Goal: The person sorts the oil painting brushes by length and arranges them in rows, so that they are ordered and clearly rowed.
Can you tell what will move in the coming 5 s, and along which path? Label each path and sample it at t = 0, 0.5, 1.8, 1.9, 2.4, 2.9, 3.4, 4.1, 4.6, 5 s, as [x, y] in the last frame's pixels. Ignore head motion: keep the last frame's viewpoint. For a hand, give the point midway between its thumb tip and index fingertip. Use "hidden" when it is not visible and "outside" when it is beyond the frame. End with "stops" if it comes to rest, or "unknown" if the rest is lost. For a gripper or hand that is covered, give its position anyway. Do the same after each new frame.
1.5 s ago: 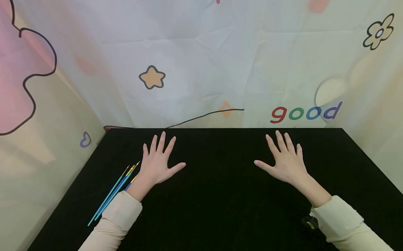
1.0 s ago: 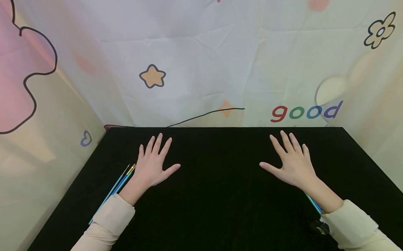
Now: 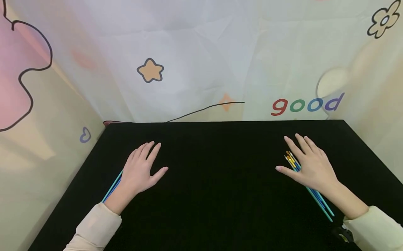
left hand: [169, 153] [160, 157] [139, 169] [137, 170] [132, 172] [130, 175] [134, 181] stops
right hand: [278, 150] [284, 154] [288, 164] [288, 165] [292, 166] [294, 170] [292, 172] [292, 172] [292, 171] [296, 170]

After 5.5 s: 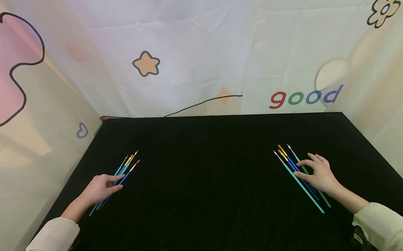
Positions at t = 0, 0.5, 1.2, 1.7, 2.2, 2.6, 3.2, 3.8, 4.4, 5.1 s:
dark blue flat-tip paintbrush: [120, 184] [120, 184] [120, 184] [120, 184] [120, 184] [120, 182] [123, 177] [131, 171] [139, 167] [147, 163]
dark blue paintbrush: [300, 172] [299, 171] [305, 164] [308, 162] [307, 161] [308, 161] [307, 162] [302, 161] [297, 159] [287, 155]
left hand: [132, 177] [132, 177] [132, 178] [130, 179] [129, 182] [128, 181] [131, 176] [139, 169] [146, 165] [154, 162]
right hand: [291, 166] [291, 170] [297, 162] [300, 159] [299, 159] [300, 159] [299, 158] [295, 158] [290, 156] [282, 152]

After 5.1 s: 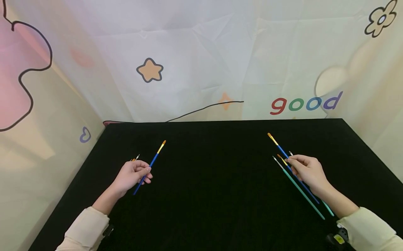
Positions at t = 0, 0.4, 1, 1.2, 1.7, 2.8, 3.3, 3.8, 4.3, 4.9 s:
dark blue flat-tip paintbrush: [150, 167] [154, 163] [159, 160] [162, 160] [164, 158] [174, 148] [180, 146] [188, 143] [194, 140] [196, 138]
dark blue paintbrush: [288, 160] [282, 158] [275, 156] [272, 156] [267, 154] [261, 148] [258, 147] stops
left hand: [156, 166] [161, 163] [165, 158] [168, 158] [170, 155] [180, 147] [185, 144] [192, 141] [197, 139] [199, 137]
right hand: [283, 157] [277, 156] [270, 154] [267, 155] [263, 155] [257, 149] [255, 147] stops

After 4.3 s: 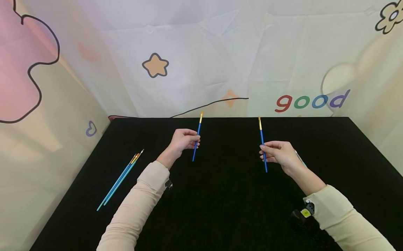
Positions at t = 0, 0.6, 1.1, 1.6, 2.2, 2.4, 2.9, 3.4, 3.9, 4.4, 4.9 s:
dark blue flat-tip paintbrush: [198, 137] [200, 135] [202, 134] [203, 133] [204, 135] [204, 136] [205, 139] [207, 142] stops
dark blue paintbrush: [263, 144] [261, 144] [259, 144] [260, 143] [257, 142] [257, 142] [256, 143] [252, 143] [245, 142] [237, 142] [232, 141]
left hand: [201, 135] [203, 134] [205, 133] [207, 133] [208, 134] [208, 136] [209, 138] stops
right hand: [259, 144] [257, 144] [256, 144] [256, 143] [254, 142] [254, 142] [253, 143] [250, 143] [243, 143] [236, 143] [230, 141]

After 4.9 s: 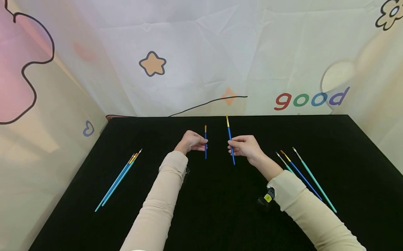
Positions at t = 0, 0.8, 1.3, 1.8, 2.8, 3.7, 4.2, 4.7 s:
dark blue paintbrush: [230, 140] [225, 141] [222, 142] [218, 143] [213, 142] stops
left hand: [209, 140] [209, 140] [208, 141] [208, 140] [208, 141] [208, 140] [203, 136] [198, 138]
right hand: [229, 140] [223, 142] [221, 143] [218, 143] [213, 141] [215, 141] [219, 141] [225, 141]

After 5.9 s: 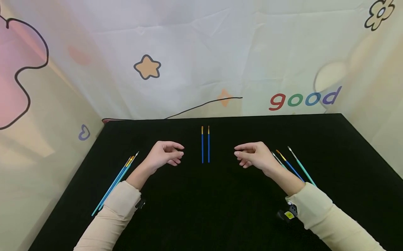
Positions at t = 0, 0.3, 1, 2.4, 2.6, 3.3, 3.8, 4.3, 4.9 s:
left hand: [186, 150] [183, 152] [173, 158] [152, 165] [147, 165] [131, 168] [128, 171] stops
right hand: [235, 149] [240, 151] [253, 154] [276, 159] [278, 160] stops

